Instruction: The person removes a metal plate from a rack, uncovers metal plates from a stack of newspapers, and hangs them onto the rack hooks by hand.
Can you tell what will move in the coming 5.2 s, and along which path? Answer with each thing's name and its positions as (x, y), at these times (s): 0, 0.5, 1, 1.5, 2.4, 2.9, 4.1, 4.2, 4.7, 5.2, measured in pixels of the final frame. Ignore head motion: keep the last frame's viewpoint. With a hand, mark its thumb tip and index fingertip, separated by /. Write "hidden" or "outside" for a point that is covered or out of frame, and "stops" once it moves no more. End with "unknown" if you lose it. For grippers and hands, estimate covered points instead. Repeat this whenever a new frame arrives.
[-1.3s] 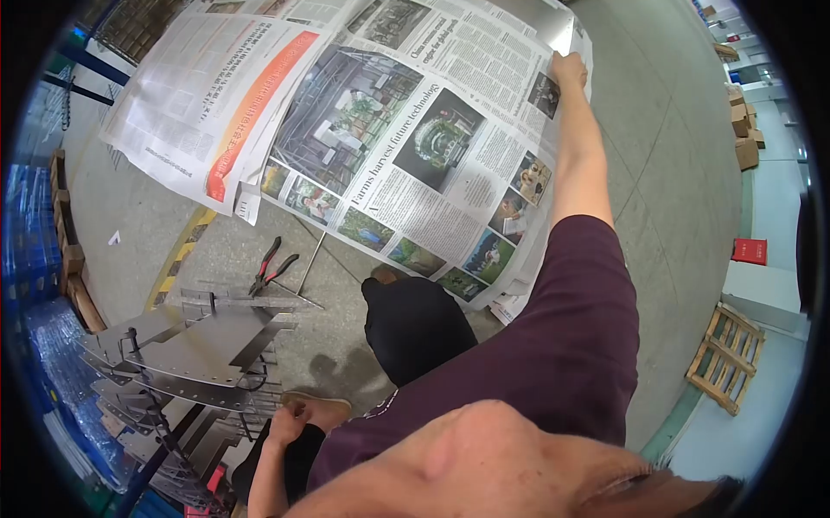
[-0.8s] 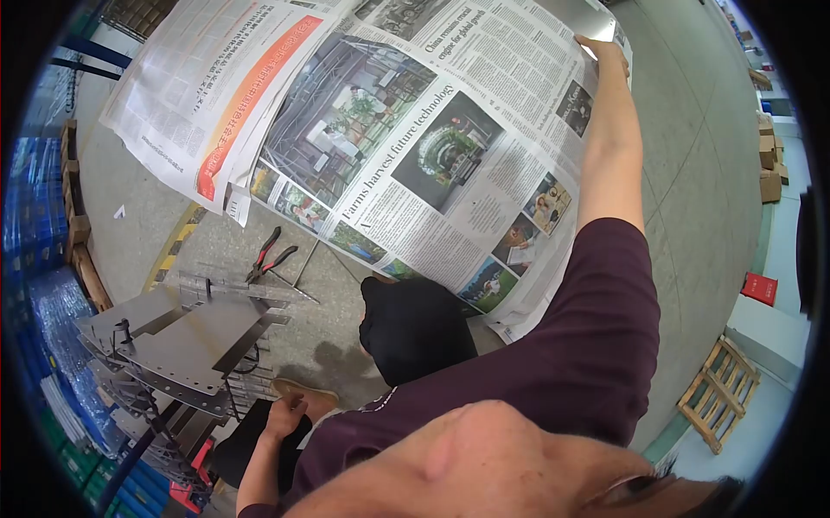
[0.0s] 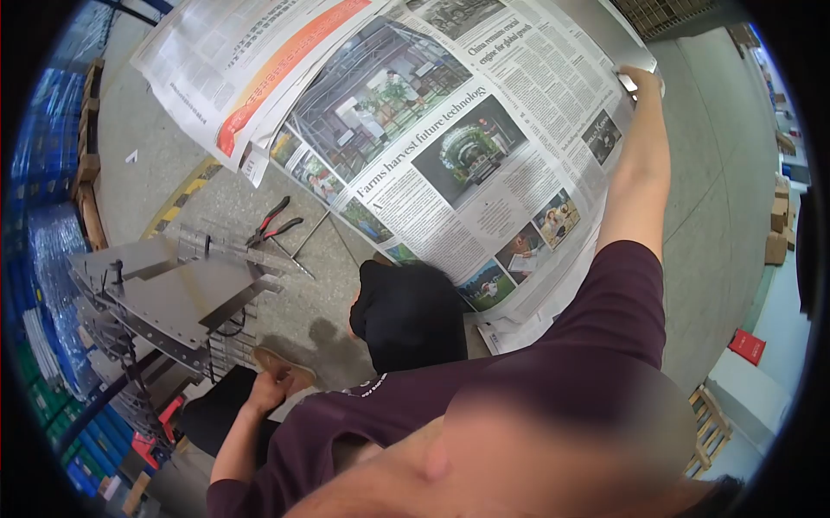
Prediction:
perforated metal plate: (594, 23) outside outside (580, 183) outside (234, 412) (214, 312) (212, 314) (182, 364) (185, 362)
left hand: (292, 379)/(287, 367) (294, 384)/(291, 376) (304, 400)/(298, 386) (301, 453)/(261, 415) (191, 462)/(197, 447) (225, 389)/(243, 362) (234, 304)/(241, 300) (230, 305)/(238, 304) (236, 302)/(242, 294) (238, 300)/(240, 294)
right hand: (621, 72)/(646, 85) (621, 61)/(616, 72) (666, 30)/(659, 35) (741, 462)/(750, 436) outside outside/(306, 508) (207, 403)/(205, 399) (207, 397)/(206, 393) (211, 386)/(211, 383) (213, 382)/(211, 378)

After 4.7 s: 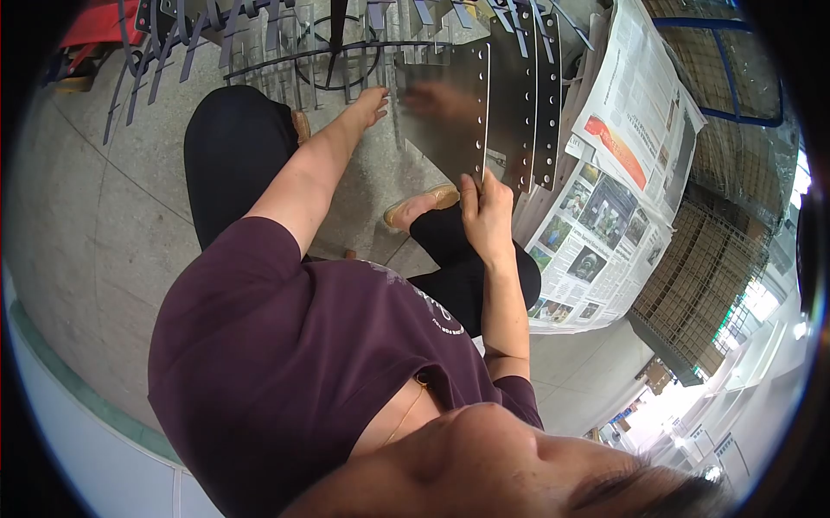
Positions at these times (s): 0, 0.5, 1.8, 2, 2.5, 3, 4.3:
perforated metal plate: (449, 110) (443, 109) (446, 109) (457, 103) (460, 109) (465, 111) (455, 92)
left hand: (387, 89)/(385, 87) (388, 89)/(391, 88) (383, 89)/(388, 89) (382, 89)/(388, 90) (386, 91)/(393, 93) (385, 90)/(393, 93) (444, 38)/(440, 46)

